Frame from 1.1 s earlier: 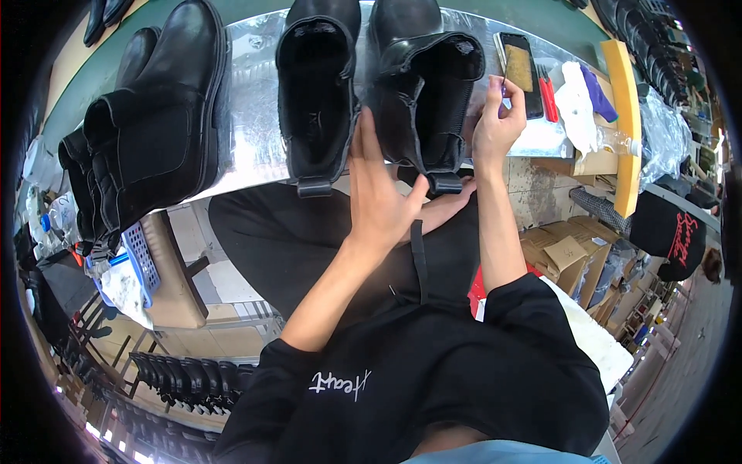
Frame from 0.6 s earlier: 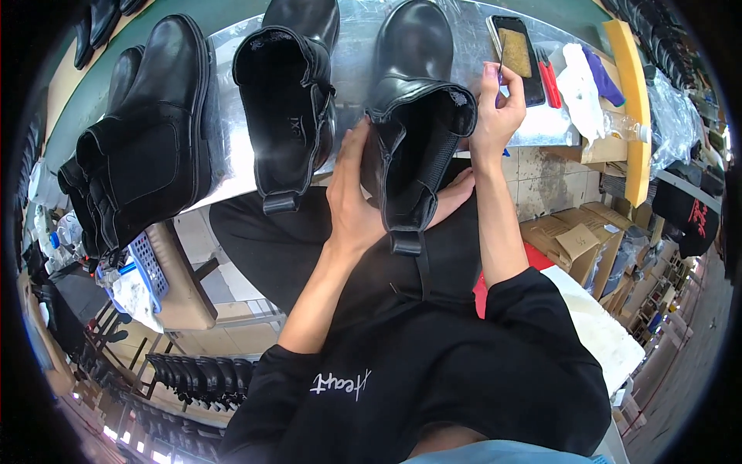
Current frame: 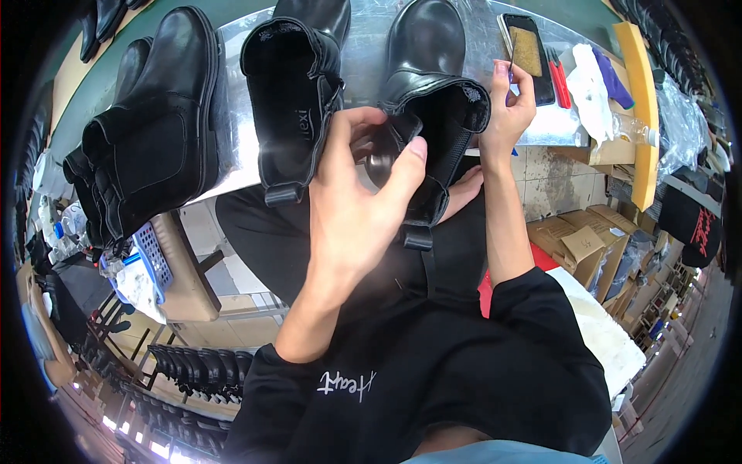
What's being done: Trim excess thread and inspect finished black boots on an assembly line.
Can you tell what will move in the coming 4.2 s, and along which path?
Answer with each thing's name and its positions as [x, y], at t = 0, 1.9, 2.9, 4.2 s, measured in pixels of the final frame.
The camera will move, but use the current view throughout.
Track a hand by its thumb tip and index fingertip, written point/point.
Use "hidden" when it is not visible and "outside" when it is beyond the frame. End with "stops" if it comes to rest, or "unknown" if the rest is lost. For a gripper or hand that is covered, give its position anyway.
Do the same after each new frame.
purple thread snips: [508, 56] [517, 81] [511, 74] [522, 1]
left hand: [410, 145]/[381, 120] [412, 106]/[406, 116] [414, 105]/[401, 114] [409, 110]/[390, 112]
right hand: [499, 67]/[499, 65] [498, 100]/[495, 68] [491, 102]/[494, 66] [516, 29]/[524, 16]

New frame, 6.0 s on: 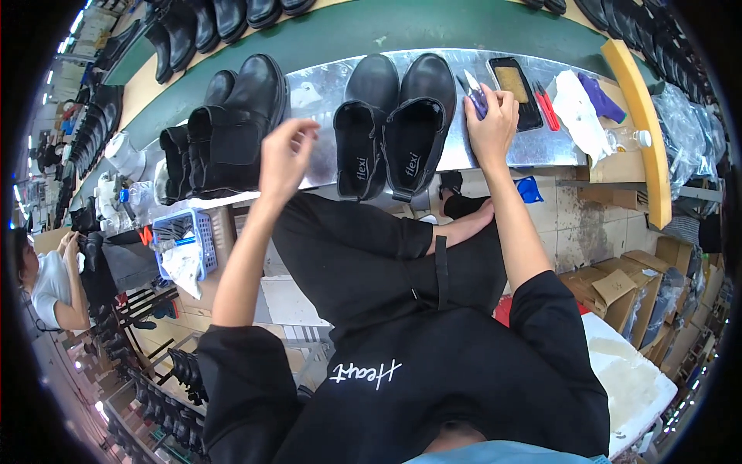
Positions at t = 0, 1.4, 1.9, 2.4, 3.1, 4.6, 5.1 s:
black ankle boot: [365, 125] outside outside outside outside hidden hidden
black ankle boot: [420, 122] outside outside outside outside hidden hidden
purple thread snips: [474, 96] [484, 103] [484, 103] [484, 103] [484, 103] [486, 111] [496, 67]
black ankle boot: hidden outside outside outside outside [346, 117] [329, 113]
black ankle boot: hidden outside outside outside outside [391, 97] [391, 97]
left hand: [313, 131]/[318, 123] [332, 111]/[324, 126] [329, 125]/[322, 135] [326, 131]/[318, 141] [335, 116]/[327, 125] [358, 176]/[311, 135] [343, 149]/[323, 137]
right hand: [473, 99]/[486, 86] outside outside outside outside [486, 115]/[493, 101] [485, 79]/[486, 63]

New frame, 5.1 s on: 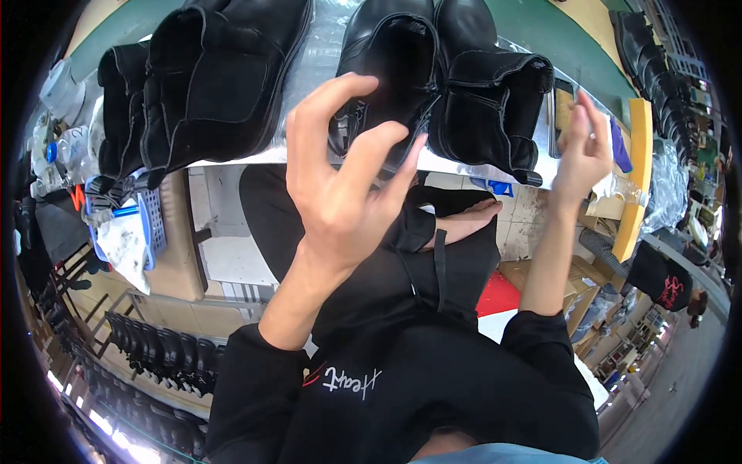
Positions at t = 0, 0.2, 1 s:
purple thread snips: [583, 104] [549, 106] [503, 130]
black ankle boot: [388, 75] [396, 80] [401, 99]
left hand: [405, 139]/[397, 121] [400, 137]/[406, 124] [416, 143]/[420, 140]
right hand: [566, 108]/[571, 92] [537, 113]/[539, 75] [486, 144]/[487, 116]

